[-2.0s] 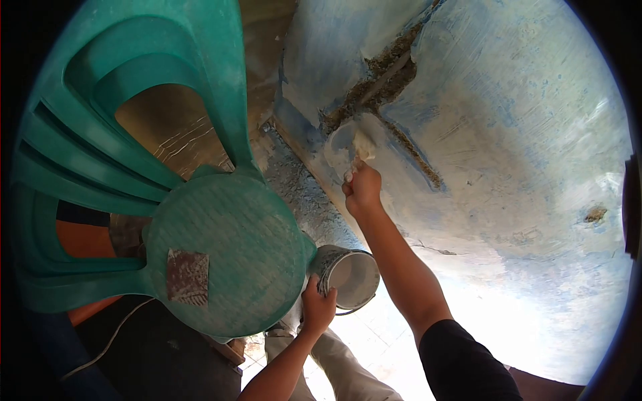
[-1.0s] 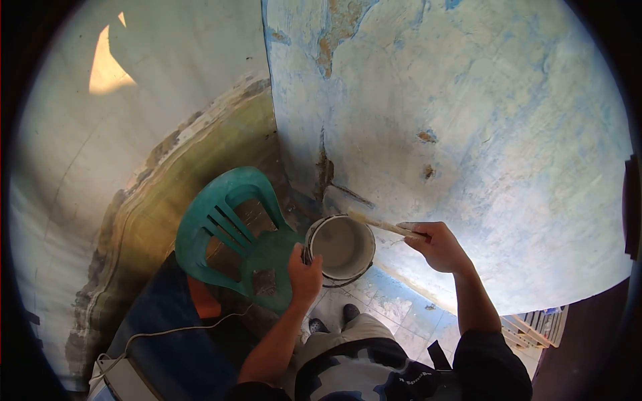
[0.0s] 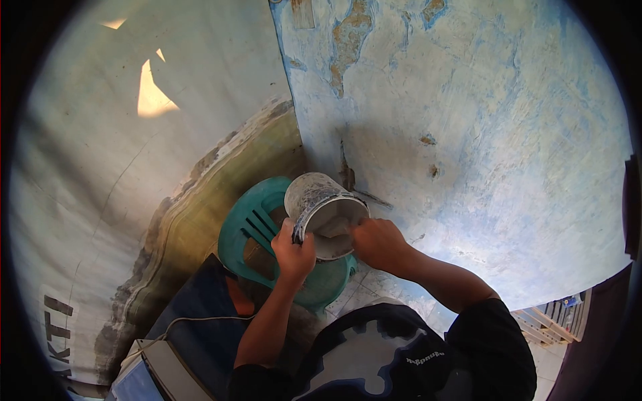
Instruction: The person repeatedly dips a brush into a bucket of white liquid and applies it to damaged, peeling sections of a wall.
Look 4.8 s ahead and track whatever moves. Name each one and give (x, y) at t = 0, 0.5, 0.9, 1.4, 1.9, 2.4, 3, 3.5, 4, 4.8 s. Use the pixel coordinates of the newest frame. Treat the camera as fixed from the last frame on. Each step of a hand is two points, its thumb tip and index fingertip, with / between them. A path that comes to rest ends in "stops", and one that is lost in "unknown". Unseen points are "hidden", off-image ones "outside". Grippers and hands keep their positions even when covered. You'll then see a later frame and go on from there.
small paint bucket: (327, 215) (314, 241) (319, 248) (333, 238) (333, 235) (326, 233) (322, 236) (325, 238) (322, 240) (328, 236)
wide paintbrush: (338, 229) (344, 243) (347, 250) (361, 221) (359, 214) (350, 215) (351, 214) (352, 216) (349, 215) (353, 209)
left hand: (304, 232)/(300, 231) (290, 243)/(283, 245) (300, 254)/(294, 256) (316, 245)/(311, 244) (320, 241)/(311, 239) (314, 240)/(310, 237) (310, 243)/(305, 239) (314, 245)/(308, 241) (311, 248)/(305, 242) (318, 244)/(313, 241)
right hand: (359, 238)/(356, 234) (374, 255)/(369, 259) (368, 264)/(364, 267) (371, 237)/(367, 237) (363, 222)/(362, 227) (351, 218)/(349, 221) (351, 219)/(349, 222) (346, 228)/(349, 224) (348, 219)/(346, 220) (351, 217)/(350, 218)

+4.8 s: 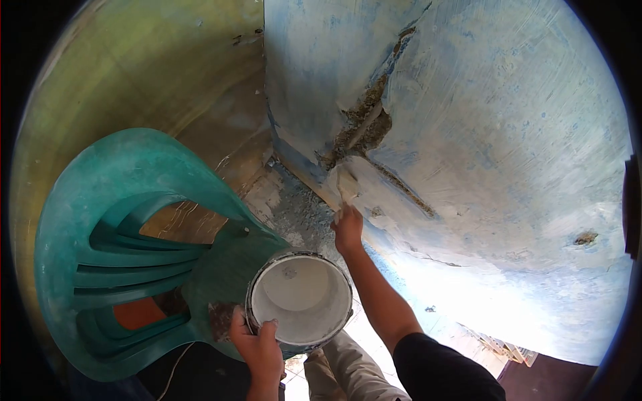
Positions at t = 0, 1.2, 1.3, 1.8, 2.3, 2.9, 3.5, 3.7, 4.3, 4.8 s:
small paint bucket: (300, 299) (299, 295) (297, 295) (292, 296) (289, 293) (292, 277) (292, 290) (292, 289) (301, 296) (305, 298)
wide paintbrush: (346, 188) (340, 197) (336, 195) (343, 188) (336, 205) (337, 201) (356, 189) (336, 209) (363, 200) (363, 199)
left hand: (272, 322)/(260, 313) (272, 316)/(260, 308) (270, 316)/(258, 307) (265, 318)/(254, 312) (263, 315)/(250, 307) (265, 300)/(251, 288) (263, 310)/(251, 300) (265, 313)/(253, 302) (271, 318)/(259, 306) (276, 321)/(263, 303)
right hand: (340, 206)/(338, 206) (343, 206)/(339, 213) (337, 205)/(333, 209) (342, 195)/(338, 199) (330, 223)/(332, 219) (336, 214)/(334, 215) (353, 207)/(348, 212) (340, 219)/(337, 221) (361, 218)/(357, 218) (351, 213)/(352, 214)

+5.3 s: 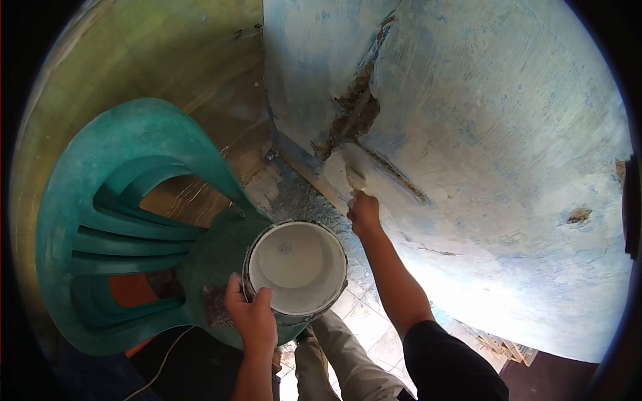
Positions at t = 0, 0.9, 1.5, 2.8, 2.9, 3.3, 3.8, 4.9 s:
small paint bucket: (296, 269) (296, 266) (285, 269) (288, 275) (298, 269) (322, 298) outside hidden
wide paintbrush: (356, 180) (348, 176) (355, 178) (356, 204) (358, 204) (394, 213) (554, 368) hidden
left hand: (266, 290)/(256, 280) (267, 287)/(255, 269) (257, 291)/(245, 275) (253, 300)/(243, 293) (259, 296)/(250, 289) (284, 321)/(272, 313) outside unknown
right hand: (353, 192)/(351, 196) (350, 180)/(349, 184) (354, 186)/(352, 189) (360, 211)/(357, 212) (361, 211)/(359, 212) (387, 211)/(383, 223) (540, 398)/(529, 393) unknown

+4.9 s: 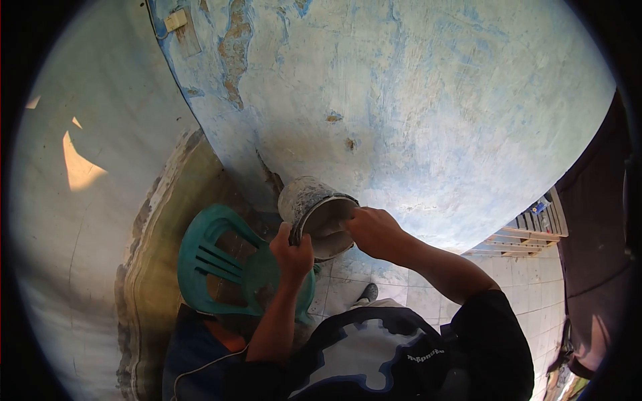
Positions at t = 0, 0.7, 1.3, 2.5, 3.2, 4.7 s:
small paint bucket: (318, 217) (302, 229) (330, 219) (274, 171) (296, 173) (308, 179)
wide paintbrush: (339, 223) (336, 217) (373, 203) (351, 131) (360, 138) (372, 167)
left hand: (302, 235)/(296, 233) (279, 237)/(271, 245) (309, 230)/(301, 238) (257, 183)/(252, 185) (277, 181)/(274, 180) (286, 184)/(284, 184)
right hand: (356, 231)/(353, 231) (368, 225)/(362, 230) (398, 215)/(391, 223) (355, 150)/(355, 153) (363, 152)/(363, 158) (371, 177)/(371, 182)

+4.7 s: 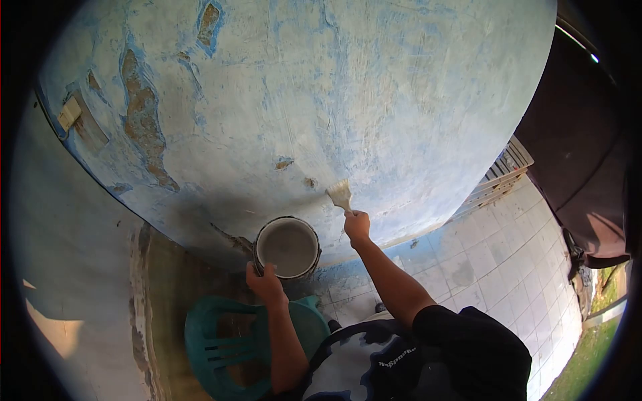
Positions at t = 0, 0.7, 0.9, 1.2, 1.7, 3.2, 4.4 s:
small paint bucket: (287, 248) (280, 249) (271, 251) (268, 254) (258, 263) (246, 246) (242, 255)
wide paintbrush: (342, 197) (326, 193) (302, 181) (292, 187) (306, 195) (257, 258) (279, 196)
left hand: (267, 263)/(264, 264) (261, 265)/(256, 261) (253, 269)/(245, 265) (251, 272)/(242, 268) (243, 281)/(239, 283) (233, 273)/(229, 280) (228, 273)/(225, 277)
right hand: (345, 210)/(346, 213) (333, 208)/(334, 211) (314, 201)/(316, 209) (300, 203)/(301, 212) (313, 211)/(315, 217) (283, 264)/(284, 261) (296, 212)/(298, 208)

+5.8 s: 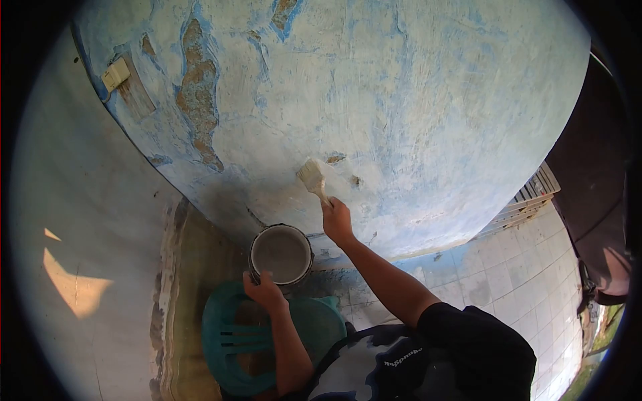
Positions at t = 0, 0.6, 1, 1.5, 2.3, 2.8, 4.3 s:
small paint bucket: (281, 255) (278, 262) (289, 257) (286, 254) (263, 271) (278, 266) (262, 270)
wide paintbrush: (314, 181) (302, 174) (355, 215) (306, 186) (288, 167) (346, 203) (318, 180)
left hand: (263, 271)/(259, 270) (262, 278)/(256, 277) (272, 273)/(268, 273) (270, 271)/(266, 271) (250, 290)/(246, 289) (263, 283)/(259, 281) (249, 290)/(244, 286)
right hand: (324, 201)/(325, 206) (312, 198)/(311, 207) (354, 226)/(352, 233) (318, 206)/(319, 215) (295, 193)/(296, 204) (346, 216)/(343, 223) (323, 197)/(320, 206)

